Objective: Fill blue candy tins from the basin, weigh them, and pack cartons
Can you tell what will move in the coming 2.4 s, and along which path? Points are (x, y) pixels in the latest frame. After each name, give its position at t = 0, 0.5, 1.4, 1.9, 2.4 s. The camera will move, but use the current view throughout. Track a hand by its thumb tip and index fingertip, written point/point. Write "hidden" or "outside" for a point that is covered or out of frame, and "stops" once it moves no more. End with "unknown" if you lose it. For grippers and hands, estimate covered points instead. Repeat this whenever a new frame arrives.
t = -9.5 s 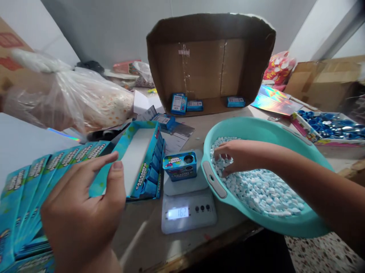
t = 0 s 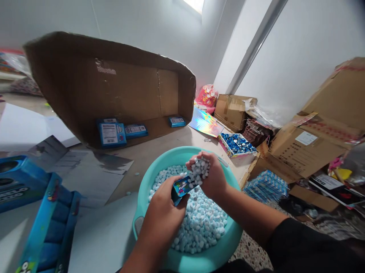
handful of blue and white candies: (199, 170) (196, 175) (194, 181) (186, 181) hidden
right hand: (201, 154)/(200, 159) (197, 151)/(196, 163) (202, 156)/(184, 166) (188, 173)/(182, 175) (185, 184)/(186, 182)

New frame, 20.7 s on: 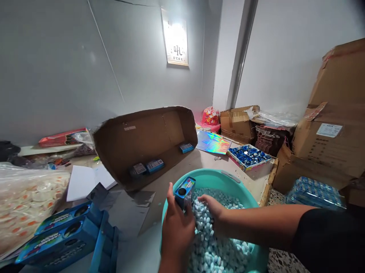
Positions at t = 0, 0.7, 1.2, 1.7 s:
blue candy tin: (185, 191) (201, 209) stops
handful of blue and white candies: (202, 215) (209, 189) (206, 191) (200, 197)
left hand: (185, 199)/(172, 186) (199, 222)/(201, 206) (199, 222)/(203, 195) (198, 221)/(204, 204)
right hand: (198, 199)/(191, 212) (212, 172)/(208, 175) (208, 175)/(203, 179) (205, 182)/(197, 181)

